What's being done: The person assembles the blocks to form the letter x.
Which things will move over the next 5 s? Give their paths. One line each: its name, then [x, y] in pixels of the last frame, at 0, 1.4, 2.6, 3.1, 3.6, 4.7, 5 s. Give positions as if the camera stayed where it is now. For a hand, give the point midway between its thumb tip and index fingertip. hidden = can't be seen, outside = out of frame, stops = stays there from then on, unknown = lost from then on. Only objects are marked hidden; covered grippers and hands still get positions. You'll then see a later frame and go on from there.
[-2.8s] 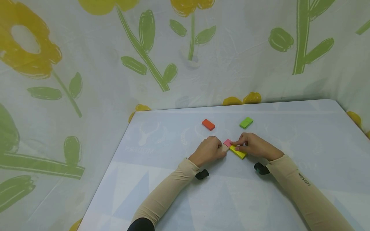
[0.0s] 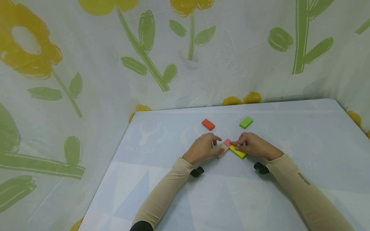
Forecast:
right hand: [233, 147] [232, 147] [245, 133] [253, 123] [251, 122] [248, 123] [247, 124]

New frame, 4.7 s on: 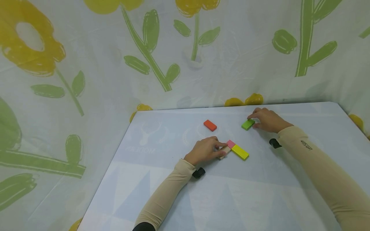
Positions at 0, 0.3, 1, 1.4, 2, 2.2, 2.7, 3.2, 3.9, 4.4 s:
green rectangular block: [248, 124] [248, 124] [249, 125] [248, 125] [249, 126] [249, 126] [248, 128] [248, 129] [246, 131] [245, 132]
right hand: [251, 125] [250, 125] [250, 126] [250, 127] [251, 128] [251, 128] [250, 129] [250, 130] [248, 132] [247, 133]

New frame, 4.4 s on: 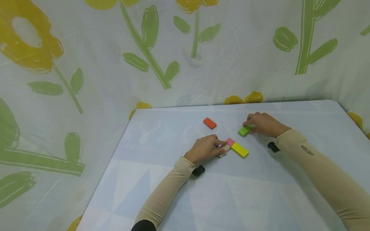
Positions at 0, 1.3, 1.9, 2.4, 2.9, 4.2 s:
green rectangular block: [245, 130] [242, 133] [240, 134] stops
right hand: [247, 131] [243, 134] [242, 135] [241, 136] stops

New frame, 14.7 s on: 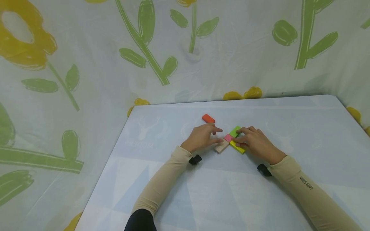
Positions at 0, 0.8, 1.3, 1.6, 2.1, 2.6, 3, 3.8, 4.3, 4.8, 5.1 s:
left hand: [222, 137] [207, 117] [205, 118] [205, 118] [207, 119] [207, 120] [208, 120] [207, 121] [208, 122] [208, 123] [209, 124]

